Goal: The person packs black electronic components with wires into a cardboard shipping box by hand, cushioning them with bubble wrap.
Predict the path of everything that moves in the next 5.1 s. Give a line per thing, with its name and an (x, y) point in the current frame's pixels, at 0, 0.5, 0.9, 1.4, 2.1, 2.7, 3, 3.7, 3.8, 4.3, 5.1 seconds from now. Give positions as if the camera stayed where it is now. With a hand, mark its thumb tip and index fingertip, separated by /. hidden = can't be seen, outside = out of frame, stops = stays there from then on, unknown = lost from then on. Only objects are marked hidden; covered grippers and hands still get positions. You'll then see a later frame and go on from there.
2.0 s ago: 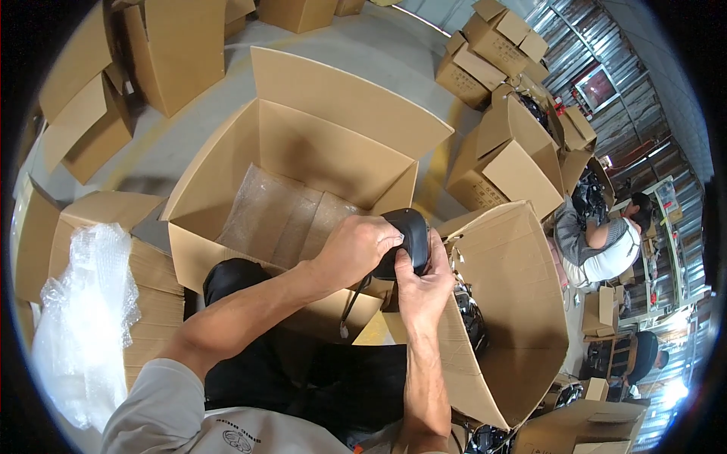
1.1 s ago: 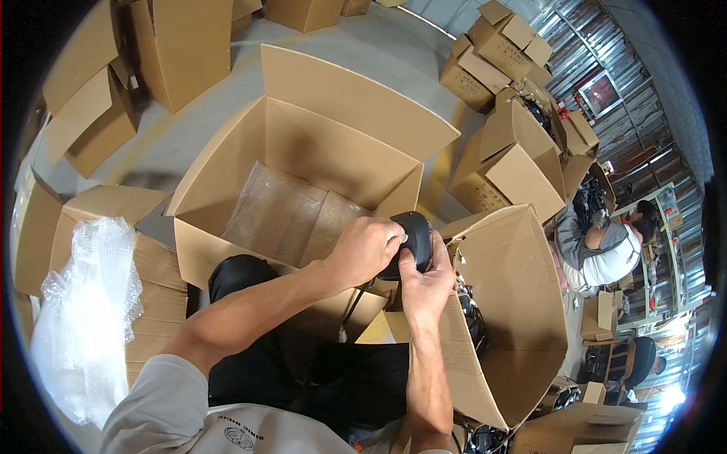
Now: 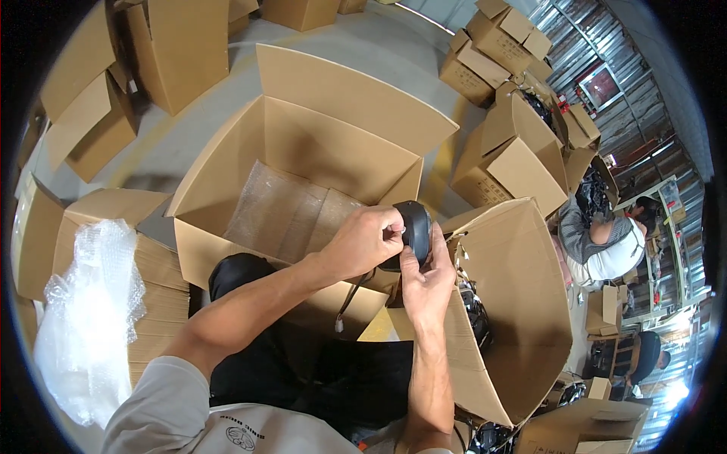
large cardboard shipping box: (312, 191) (312, 191) (312, 191) (312, 191) (312, 191) (312, 191) (312, 191) (312, 191) (312, 191) (312, 191) (301, 211)
small white sticker: (402, 230) (402, 228) (402, 227) (404, 228) (386, 197) (346, 286) (349, 298) (350, 292) (348, 291) (334, 261) (323, 120)
black wired component: (409, 235) (408, 235) (407, 233) (408, 234) (405, 225) (282, 382) (282, 382) (282, 382) (282, 382) (282, 382) hidden
left hand: (398, 239)/(393, 232) (398, 237)/(395, 233) (395, 236)/(391, 231) (400, 232)/(398, 227) (383, 199)/(385, 200) (332, 292)/(322, 287) (340, 317)/(338, 302) (338, 301)/(341, 289) (336, 299)/(339, 289) (330, 267)/(328, 258) (321, 120)/(317, 127)
right hand: (407, 248)/(432, 224) (408, 249)/(435, 225) (408, 247)/(428, 221) (411, 245)/(430, 223) (422, 234)/(437, 215) (369, 316)/(377, 290) (363, 305)/(356, 296) (359, 295)/(356, 289) (357, 294)/(356, 289) (343, 267)/(344, 264) (349, 196)/(349, 179)

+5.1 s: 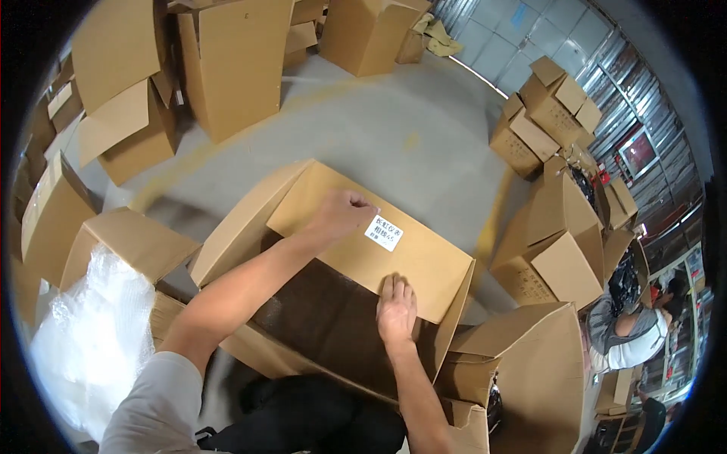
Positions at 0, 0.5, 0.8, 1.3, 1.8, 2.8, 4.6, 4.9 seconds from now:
large cardboard shipping box: (335, 284) (331, 285) (329, 286) (328, 287) (327, 287) (342, 267) (351, 286) (351, 286)
small white sticker: (378, 210) (364, 225) (362, 224) (363, 223) (363, 223) hidden hidden hidden
left hand: (376, 212)/(370, 217) (362, 225)/(358, 227) (362, 224)/(357, 224) (363, 222)/(352, 229) (354, 228)/(346, 234) outside (297, 384)/(300, 369) outside/(295, 453)
right hand: (391, 292)/(394, 274) (385, 298)/(388, 279) (385, 296)/(386, 279) (384, 294)/(386, 277) (390, 296)/(394, 277) (466, 185)/(485, 151) (499, 424)/(504, 417) (569, 395)/(563, 391)

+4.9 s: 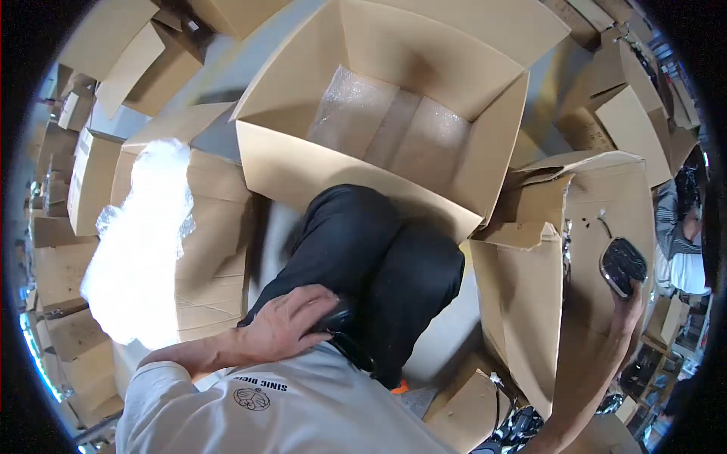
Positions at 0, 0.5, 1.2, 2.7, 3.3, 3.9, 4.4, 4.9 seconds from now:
large cardboard shipping box: (386, 113) (386, 113) (386, 113) (391, 109) (403, 122) (369, 121) (364, 105) (341, 103)
black wired component: (332, 314) (338, 315) (309, 324) (348, 107) hidden hidden hidden hidden
black wired component: (624, 267) (484, 333) (306, 307) (357, 98) (347, 98) stops
left hand: (327, 341)/(328, 297) (321, 344)/(321, 277) (297, 265)/(363, 240) (277, 123)/(278, 96) (268, 121)/(264, 116) (260, 96)/(256, 87) (236, 112)/(226, 98) (219, 134)/(220, 113)
right hand: (636, 281)/(630, 275) (519, 326)/(545, 288) (357, 343)/(318, 323) (372, 92)/(372, 103) (366, 93)/(388, 93) (377, 341)/(375, 332) (412, 361)/(409, 353) (510, 243)/(514, 247)

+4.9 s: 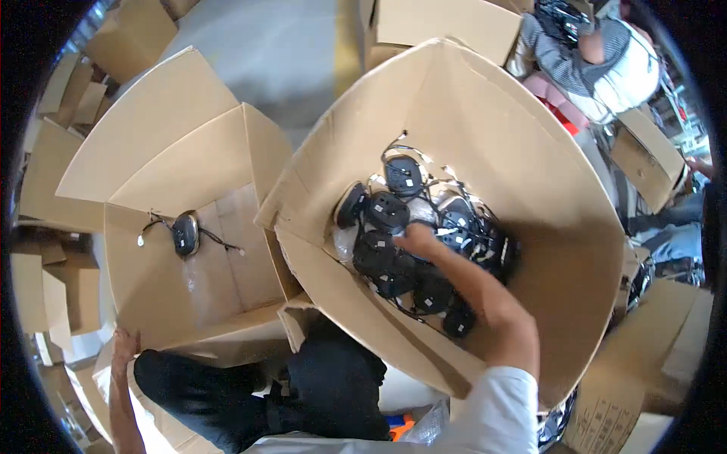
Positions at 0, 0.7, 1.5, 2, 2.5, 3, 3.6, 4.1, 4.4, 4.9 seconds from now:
large cardboard shipping box: (193, 233) (180, 244) (180, 244) (180, 244) (171, 235) (204, 229) (196, 225) (206, 226) (197, 223) (197, 223)
black wired component: (375, 252) (297, 140) (254, 217) (180, 202) hidden hidden hidden hidden hidden hidden
black wired component: hidden (400, 226) (178, 302) (64, 314) (210, 218) (203, 223) stops
black wired component: (386, 211) (386, 211) hidden hidden hidden hidden (386, 215) (380, 262) (415, 252) (357, 401)
black wired component: (350, 204) (350, 204) (350, 204) (350, 204) (350, 204) (350, 204) (350, 204) (345, 203) (295, 202) hidden
left hand: (132, 330)/(123, 315) (270, 156)/(255, 113) (157, 307)/(167, 285) (60, 320)/(65, 282) (133, 302)/(113, 292) (136, 305)/(118, 296) (138, 316)/(119, 305) (142, 311)/(119, 303) (139, 311)/(114, 295) (160, 388)/(167, 306)
right hand: (392, 244)/(405, 240) (384, 226)/(380, 206) (165, 274)/(216, 203) (62, 303)/(67, 237) (212, 212)/(222, 205) (147, 221)/(161, 201) (385, 205)/(401, 214) (360, 223)/(365, 220) (363, 200)/(372, 208) (149, 386)/(267, 311)

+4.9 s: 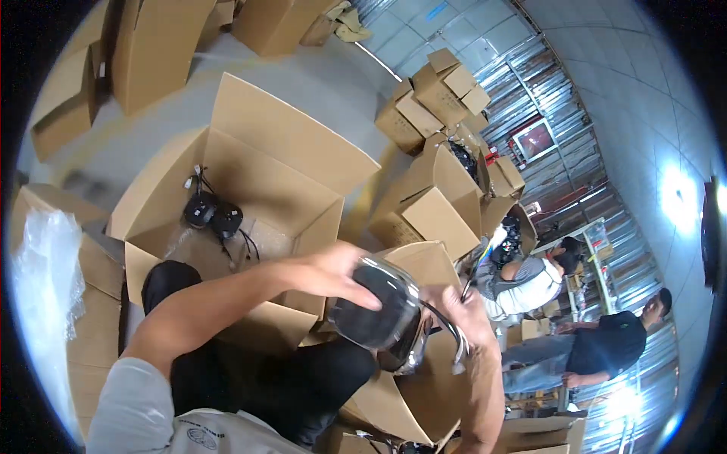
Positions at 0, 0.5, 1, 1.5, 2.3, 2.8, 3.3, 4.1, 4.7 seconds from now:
large cardboard shipping box: (244, 210) (244, 210) (244, 210) (234, 234) (210, 208) (213, 216) (236, 219) stops
black wired component: (407, 346) (311, 296) (250, 189) (263, 238) (256, 231) stops
black wired component: (373, 304) (305, 288) (238, 225) hidden hidden hidden hidden hidden hidden
black wired component: hidden hidden hidden hidden (362, 324) (339, 344) (361, 340) (308, 283) (256, 297)
black wired component: hidden hidden hidden hidden hidden hidden (376, 363) (356, 336) (272, 283)
left hand: (370, 301)/(382, 278) (313, 288)/(321, 258) (245, 189)/(253, 175) (158, 237)/(158, 221) (122, 218)/(118, 214) (117, 220)/(112, 219) (155, 223)/(151, 221) (301, 285)/(293, 264) (246, 270)/(262, 264)
right hand: (451, 288)/(433, 295) (311, 198)/(292, 220) (265, 185)/(266, 176) (262, 237)/(272, 238) (390, 299)/(384, 301) (343, 341)/(351, 334) (364, 339)/(369, 335) (454, 261)/(442, 259) (273, 258)/(289, 238)

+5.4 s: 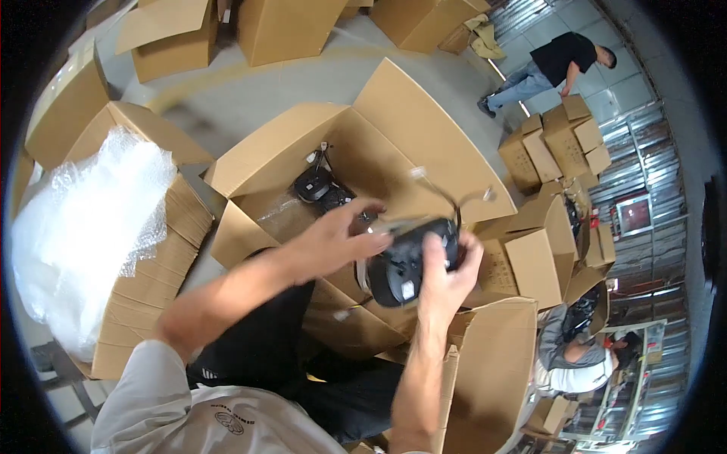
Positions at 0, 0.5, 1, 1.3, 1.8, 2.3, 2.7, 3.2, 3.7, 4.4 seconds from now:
large cardboard shipping box: (346, 204) (346, 204) (344, 223) (334, 216) (320, 191) (322, 196) (328, 186) (341, 201) (363, 207) (363, 207)
black wired component: (370, 263) (383, 219) hidden hidden hidden hidden hidden hidden hidden hidden
black wired component: (409, 262) (401, 205) (389, 248) (384, 240) stops
black wired component: hidden hidden hidden hidden (433, 362) (436, 370) (463, 388) (460, 392) (456, 398) (472, 400)
black wired component: hidden hidden hidden hidden hidden hidden hidden hidden (457, 378) (439, 300)
left hand: (389, 243)/(386, 218) (378, 177)/(368, 165) (268, 216)/(270, 211) (245, 199)/(233, 209) (225, 178)/(213, 193) (219, 174)/(209, 189) (237, 177)/(222, 191) (249, 195)/(232, 203) (313, 201)/(305, 202) (427, 298)/(429, 278)
right hand: (435, 236)/(453, 233) (408, 207)/(407, 207) (386, 248)/(388, 256) (442, 193)/(436, 193) (418, 345)/(421, 344) (448, 346)/(443, 350) (443, 353)/(443, 360) (368, 379)/(369, 373) (471, 375)/(467, 368) (604, 349)/(573, 353)

